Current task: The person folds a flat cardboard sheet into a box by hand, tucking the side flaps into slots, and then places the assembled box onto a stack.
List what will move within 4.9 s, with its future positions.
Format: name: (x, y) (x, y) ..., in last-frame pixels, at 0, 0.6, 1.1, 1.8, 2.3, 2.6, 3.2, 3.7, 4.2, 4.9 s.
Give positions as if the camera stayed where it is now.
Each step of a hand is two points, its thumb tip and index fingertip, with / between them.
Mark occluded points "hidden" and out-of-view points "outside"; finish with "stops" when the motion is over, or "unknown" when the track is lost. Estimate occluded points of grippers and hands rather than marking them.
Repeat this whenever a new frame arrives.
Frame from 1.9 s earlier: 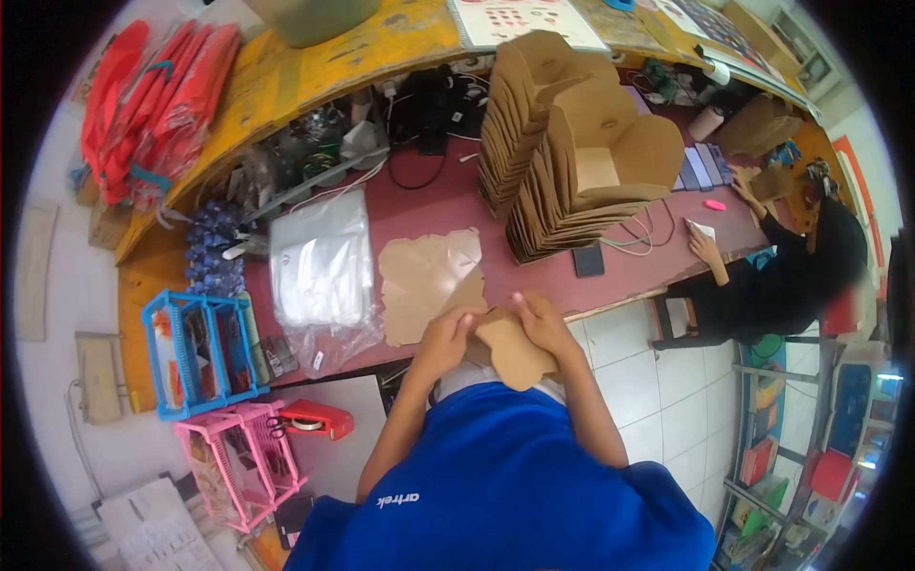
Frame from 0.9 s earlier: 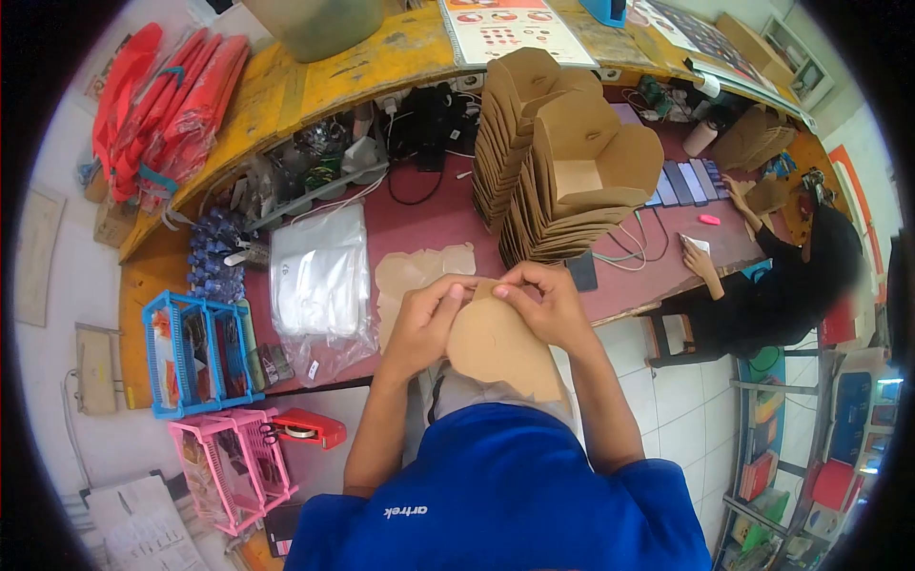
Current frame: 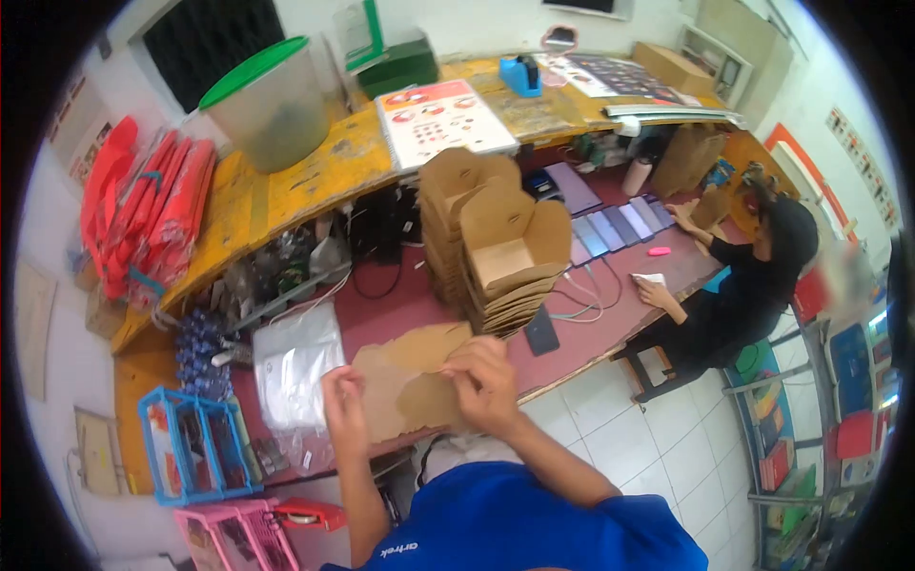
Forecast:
brown cardboard folding box: (412, 383) (382, 335) (379, 321) (369, 330) (373, 333) (375, 333) (372, 359) (406, 388) (431, 384) (445, 381)
left hand: (363, 374)/(377, 367) (376, 351)/(373, 323) (382, 350)/(378, 325) (374, 352)/(374, 321) (377, 358)/(383, 330) (374, 350)/(381, 325) (398, 377)/(386, 355) (401, 424)/(397, 403) (445, 432)/(449, 427) (451, 428)/(451, 424)
right hand: (445, 369)/(443, 365) (430, 358)/(436, 354) (432, 343)/(435, 342) (418, 346)/(422, 333) (414, 343)/(429, 332) (425, 342)/(433, 333) (412, 369)/(421, 351) (447, 411)/(456, 379) (471, 398)/(470, 367) (486, 398)/(477, 372)

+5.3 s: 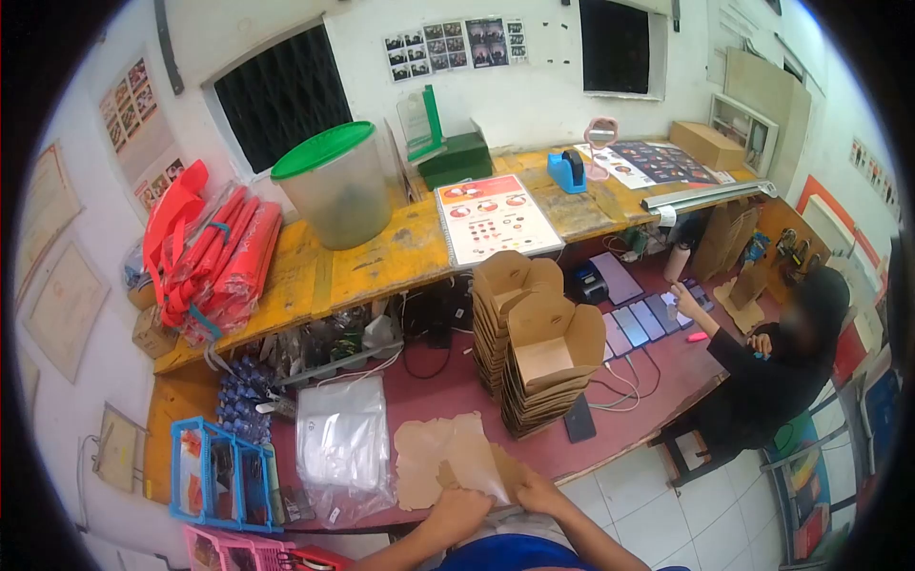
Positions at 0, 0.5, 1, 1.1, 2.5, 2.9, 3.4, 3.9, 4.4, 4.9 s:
brown cardboard folding box: (479, 465) (489, 478) (488, 482) (488, 480) (449, 454) (444, 443) (455, 451) (455, 441) (433, 452) (433, 417)
left hand: (483, 506)/(482, 505) (469, 515)/(482, 511) (469, 518)/(474, 516) (468, 517)/(475, 515) (441, 458)/(434, 423) (442, 452)/(443, 426) (448, 438)/(447, 435) (445, 440)/(450, 435) (409, 423)/(427, 413) (429, 425)/(434, 403)
right hand: (512, 482)/(508, 459) (511, 468)/(510, 450) (517, 473)/(514, 458) (517, 469)/(513, 457) (455, 460)/(454, 427) (457, 450)/(457, 435) (468, 442)/(467, 436) (480, 441)/(471, 432) (461, 454)/(454, 450) (469, 434)/(474, 430)

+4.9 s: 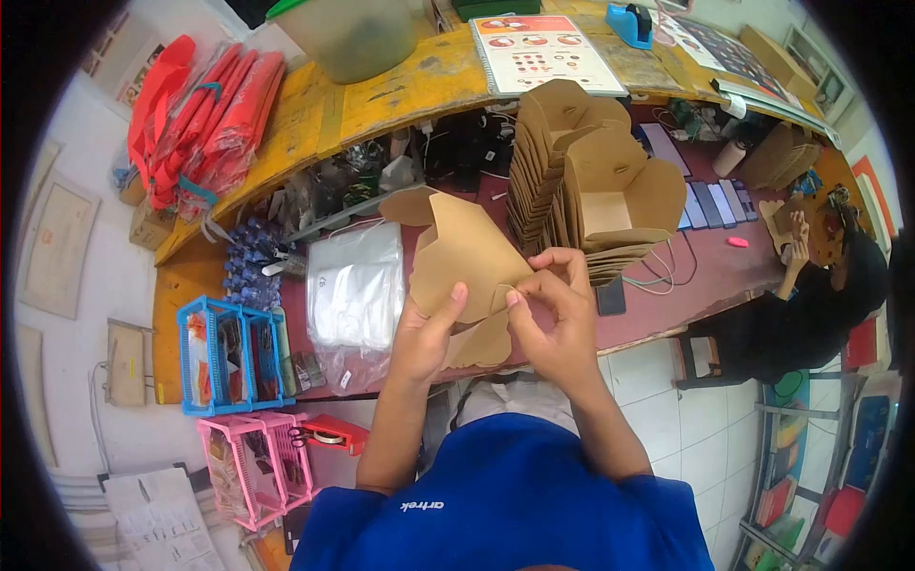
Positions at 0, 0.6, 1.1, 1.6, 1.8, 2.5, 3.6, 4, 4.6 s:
brown cardboard folding box: (465, 271) (453, 272) (443, 279) (431, 331) (414, 341) (409, 365) (417, 359) (452, 371) (502, 400)
left hand: (459, 281)/(465, 252) (464, 290)/(476, 267) (458, 293)/(463, 271) (404, 359)/(413, 321) (401, 352)/(399, 310) (407, 339)/(403, 321) (414, 355)/(431, 323) (447, 360)/(466, 341) (500, 387)/(515, 370)
right hand: (509, 296)/(515, 292) (505, 281)/(513, 270) (486, 284)/(507, 269) (462, 313)/(452, 296) (432, 332)/(431, 313) (432, 346)/(434, 338) (457, 334)/(450, 327) (502, 375)/(479, 362) (537, 409)/(530, 395)

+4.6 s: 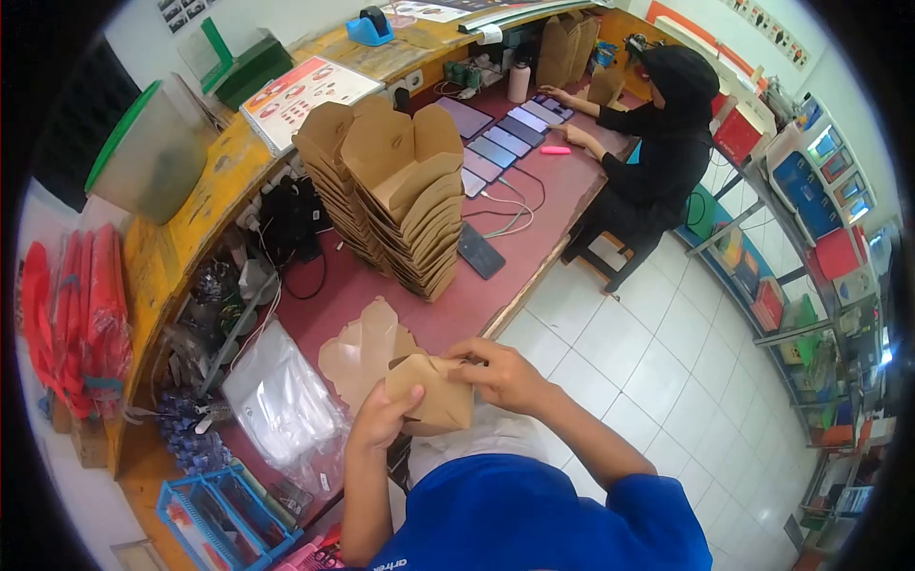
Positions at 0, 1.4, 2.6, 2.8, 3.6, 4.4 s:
brown cardboard folding box: (430, 394) (412, 354) (377, 369) (362, 254) (413, 104) (383, 128)
left hand: (420, 384)/(427, 363) (406, 346)/(415, 334) (368, 430)/(327, 330) (325, 344)/(293, 194) (342, 125)/(348, 108) (329, 142)/(333, 135)
right hand: (466, 380)/(448, 371) (425, 325)/(431, 323) (433, 413)/(402, 306) (411, 350)/(425, 178) (396, 134)/(463, 90) (386, 155)/(432, 103)

